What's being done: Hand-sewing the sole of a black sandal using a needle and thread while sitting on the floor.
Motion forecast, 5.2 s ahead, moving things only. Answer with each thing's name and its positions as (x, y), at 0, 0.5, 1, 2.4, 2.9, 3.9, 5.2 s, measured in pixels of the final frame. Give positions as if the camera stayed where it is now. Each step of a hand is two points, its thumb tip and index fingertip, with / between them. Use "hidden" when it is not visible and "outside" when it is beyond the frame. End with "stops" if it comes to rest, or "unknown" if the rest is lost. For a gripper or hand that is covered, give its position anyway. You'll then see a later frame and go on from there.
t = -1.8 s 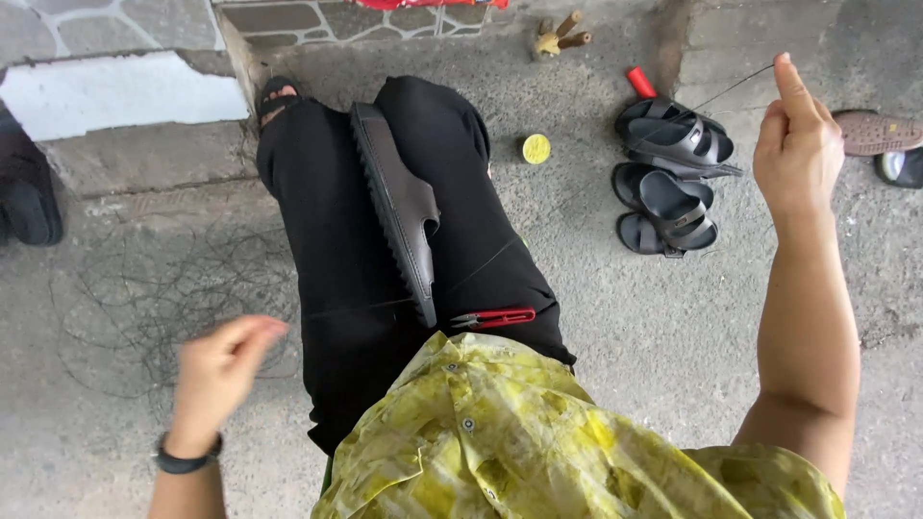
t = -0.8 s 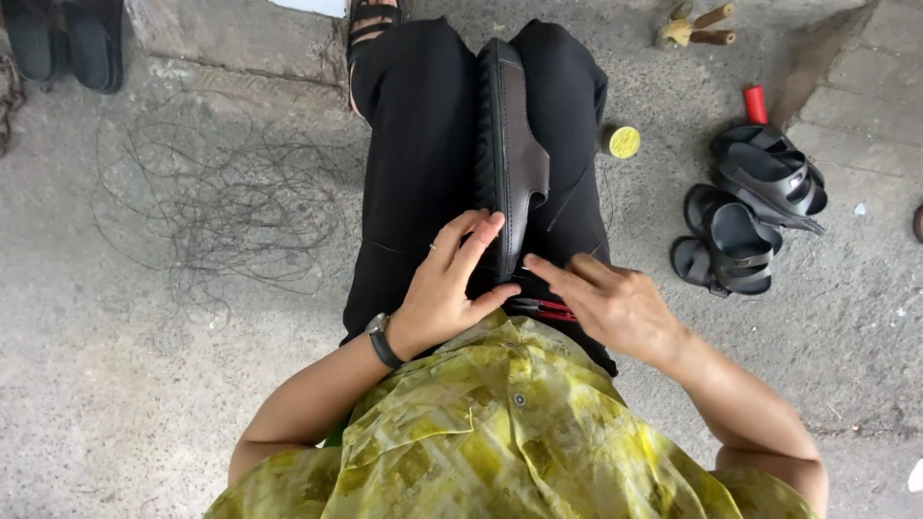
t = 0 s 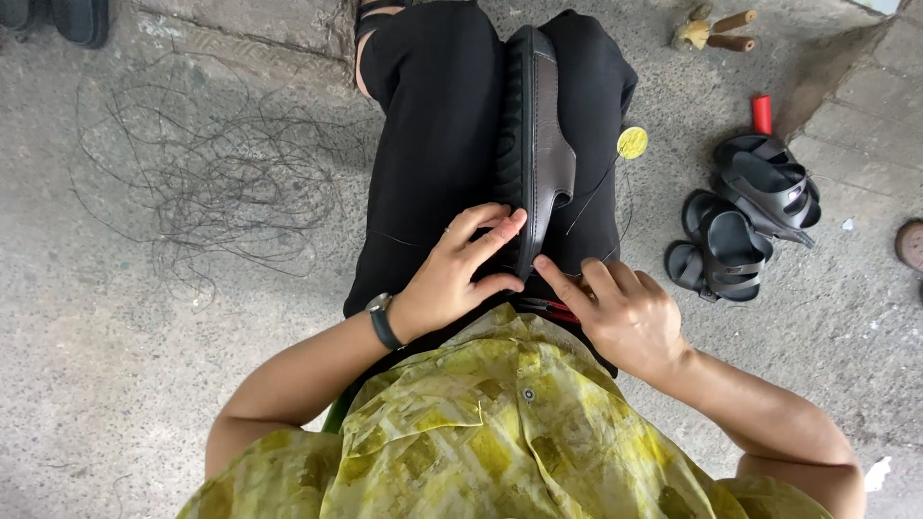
black slide sandal: (537, 151) (539, 163) (540, 162) (522, 148) (526, 150) (521, 170) (528, 165)
wooden-handled sewing awl: (574, 280) (538, 270) (539, 280) (580, 291) (578, 304) hidden (563, 281)
black sewing thread: (584, 208) (411, 256) (475, 249) (417, 244) (419, 248) hidden (407, 202)
left hand: (527, 283)/(523, 210) (517, 295)/(486, 284) (509, 288)/(494, 258) (543, 287)/(538, 278) (541, 292)/(528, 288) (530, 302)/(530, 214) (517, 294)/(507, 223)
right hand: (590, 284)/(544, 258) (545, 283)/(541, 261) (549, 282)/(538, 265) (563, 290)/(558, 276) (563, 306)/(554, 299) unknown

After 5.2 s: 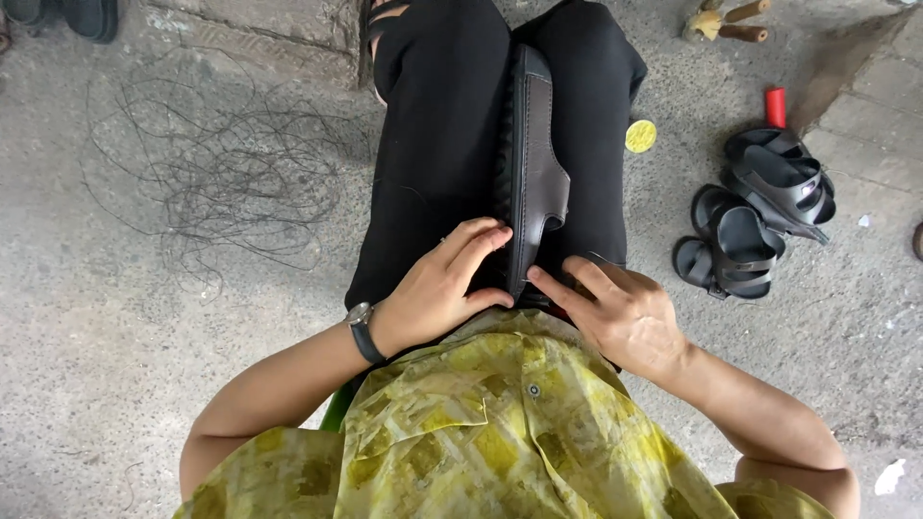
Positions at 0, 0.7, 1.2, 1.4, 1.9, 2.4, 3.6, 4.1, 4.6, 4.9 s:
black slide sandal: (531, 170) (526, 171) (521, 173) (521, 174) (523, 175) (518, 164) (531, 192) (522, 180) (527, 183) (529, 184)
wooden-handled sewing awl: (562, 288) (553, 292) (544, 292) (527, 286) (538, 285) hidden (546, 321) (554, 295) (535, 292) (535, 290)
black sewing thread: (423, 206) (423, 206) (423, 206) (423, 206) (507, 278) (412, 257) (494, 254) (409, 190) (416, 264) (482, 239)
left hand: (516, 300)/(508, 229) (517, 305)/(507, 238) (517, 304)/(508, 237) (520, 303)/(507, 241) (504, 299)/(503, 288) (520, 298)/(533, 287) (469, 145)/(471, 207) (516, 306)/(501, 254) (508, 323)/(487, 322) (508, 299)/(499, 268)
right hand: (568, 289)/(535, 274) (573, 304)/(539, 278) (569, 301)/(536, 278) (542, 295)/(528, 274) (538, 295)/(544, 273) (611, 281)/(561, 266) (558, 317)/(538, 300) (568, 296)/(533, 278) (541, 302)/(538, 279) (549, 298)/(541, 280)

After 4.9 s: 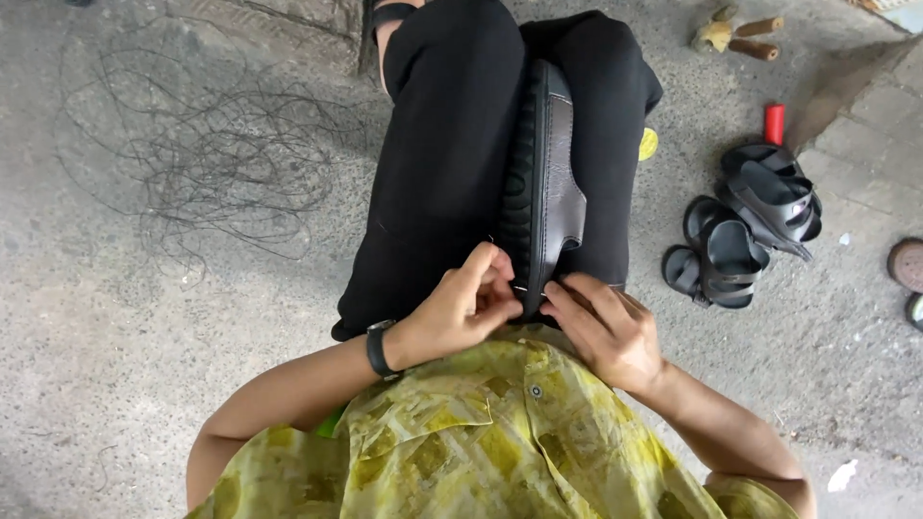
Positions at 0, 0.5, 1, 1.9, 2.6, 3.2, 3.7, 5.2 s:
wooden-handled sewing awl: (544, 297) (557, 300) (639, 276) (569, 297) (547, 294) (560, 298) (623, 279) (556, 292)
black sewing thread: (492, 242) (432, 252) (407, 245) hidden (408, 250) (429, 254) (582, 282) (423, 256)
left hand: (515, 304)/(508, 273) (523, 311)/(536, 308) (515, 316)/(492, 286) (523, 305)/(518, 262) (516, 305)/(518, 289) (526, 309)/(540, 304) (510, 311)/(496, 292) (531, 332)/(503, 331)
right hand: (557, 306)/(551, 287) (585, 306)/(564, 289) (665, 291)/(658, 256) (584, 302)/(545, 281) (552, 303)/(552, 283) (586, 307)/(568, 290) (684, 312)/(652, 265) (563, 307)/(557, 283)

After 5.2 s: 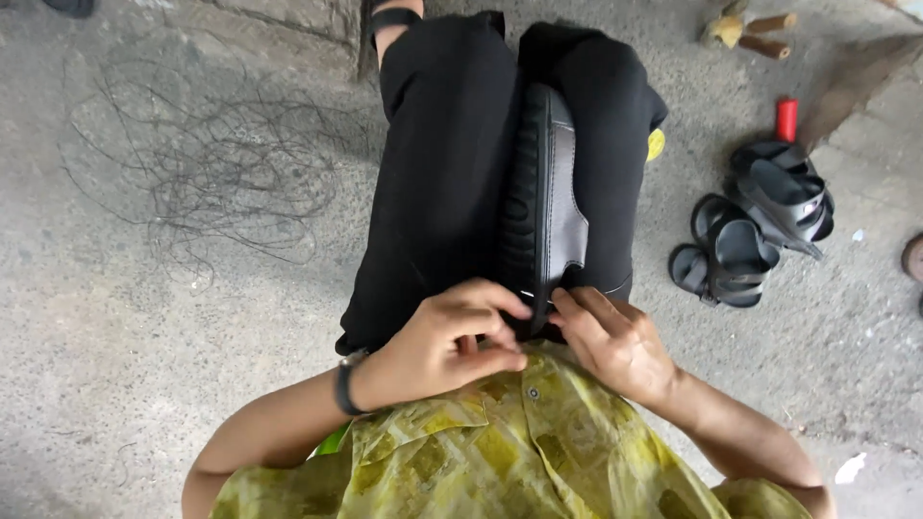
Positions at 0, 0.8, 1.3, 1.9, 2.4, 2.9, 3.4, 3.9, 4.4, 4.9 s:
wooden-handled sewing awl: (551, 303) (555, 307) (558, 306) (682, 261) (590, 330) (571, 301) (539, 305) (585, 312) (552, 319) (556, 299)
black sewing thread: (415, 272) (414, 266) (410, 271) (593, 267) (513, 238) (427, 210) (457, 230) (485, 250) (425, 270) (418, 264)
left hand: (524, 347)/(496, 347) (535, 322)/(528, 326) (537, 323)/(519, 322) (520, 326)/(491, 281) (503, 139)/(521, 224) (521, 317)/(511, 259) (519, 312)/(489, 294) (520, 308)/(516, 286) (529, 323)/(528, 322) (533, 316)/(520, 318)
right hand: (558, 318)/(552, 294) (587, 321)/(567, 311) (591, 312)/(573, 303) (698, 284)/(708, 244) (571, 322)/(550, 315) (586, 302)/(543, 283) (552, 311)/(536, 290) (584, 319)/(553, 291) (592, 329)/(576, 306) (580, 314)/(566, 295)

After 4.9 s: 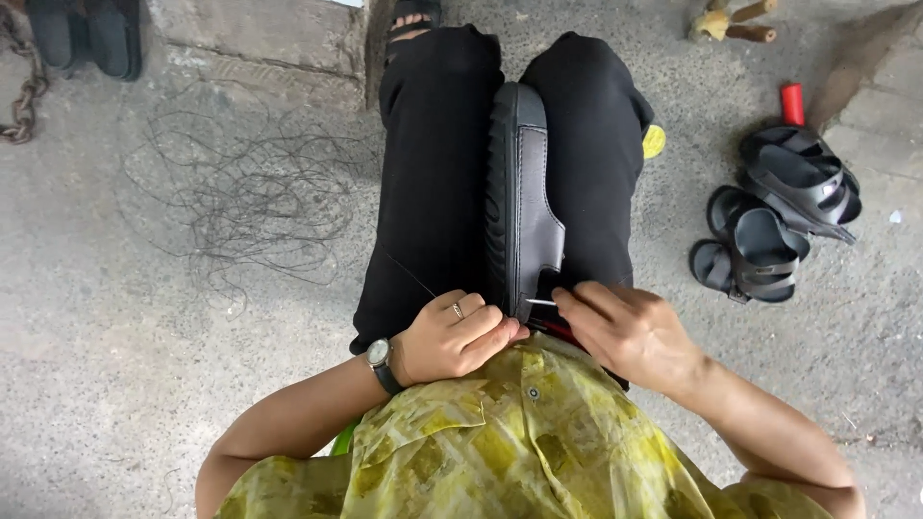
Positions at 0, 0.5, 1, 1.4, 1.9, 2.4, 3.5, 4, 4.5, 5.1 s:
black slide sandal: (521, 205) (522, 211) (529, 219) (522, 218) (518, 217) (526, 216) (531, 207) (524, 224) (524, 224) (512, 201)
wooden-handled sewing awl: (549, 303) (607, 284) (554, 336) (563, 299) (555, 303) (538, 299) (662, 364) (633, 346) (607, 324) (571, 293)
black sewing thread: (412, 277) (580, 280) (491, 259) (407, 221) (407, 221) (390, 271) (584, 275) (584, 275) (584, 275) (415, 267)
red thread snips: (558, 330) (558, 330) (558, 330) (558, 330) (558, 330) (558, 330) (599, 343) (608, 330) (409, 356) hidden
left hand: (523, 319)/(510, 322) (492, 314)/(474, 314) (457, 157)/(461, 211) (514, 324)/(504, 235) (516, 322)/(500, 244) (496, 326)/(502, 325) (510, 292)/(508, 244) (489, 294)/(492, 259) (472, 259)/(479, 227) (531, 302)/(526, 294)
right hand: (576, 316)/(558, 298) (636, 301)/(638, 241) (565, 323)/(541, 306) (575, 303)/(531, 288) (570, 311)/(530, 290) (545, 313)/(542, 286) (628, 365)/(626, 350) (600, 340)/(607, 320) (435, 337)/(418, 333) (574, 301)/(570, 272)

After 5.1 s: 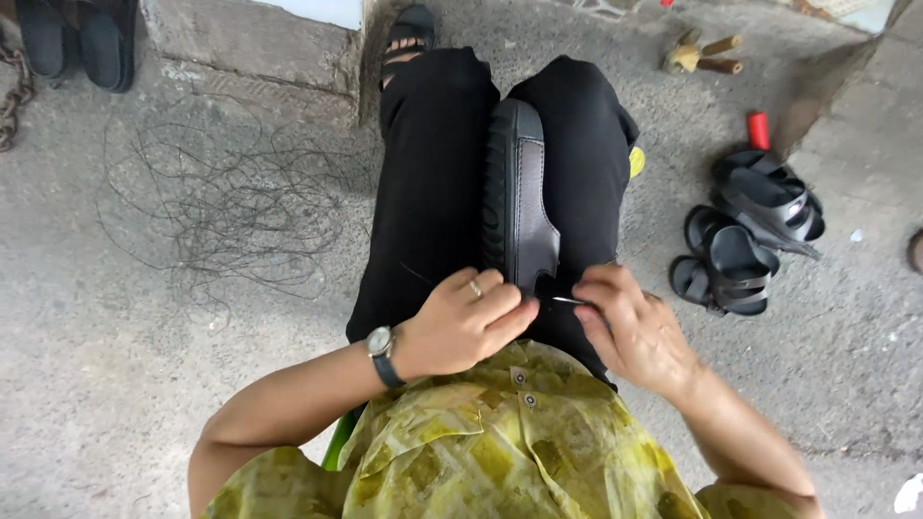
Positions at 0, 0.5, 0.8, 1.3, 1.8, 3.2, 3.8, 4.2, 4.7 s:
wooden-handled sewing awl: (575, 301) (554, 292) (574, 309) (606, 337) (592, 335) (533, 293) (577, 299) (563, 298) (603, 283)
black sewing thread: (420, 275) (411, 265) (405, 268) (494, 278) (455, 207) hidden (492, 249) (420, 278) hidden
left hand: (538, 310)/(533, 302) (525, 307)/(522, 309) (514, 310)/(508, 312) (473, 277)/(494, 297) (398, 60)/(428, 79) (526, 317)/(509, 235) (513, 309)/(509, 280) (525, 312)/(537, 302) (527, 319)/(492, 294)
right hand: (578, 309)/(574, 280) (576, 295)/(569, 292) (697, 302)/(691, 276) (587, 331)/(573, 287) (567, 336)/(543, 322) (560, 299)/(532, 277) (578, 309)/(547, 284) (595, 309)/(578, 294) (623, 300)/(627, 238)

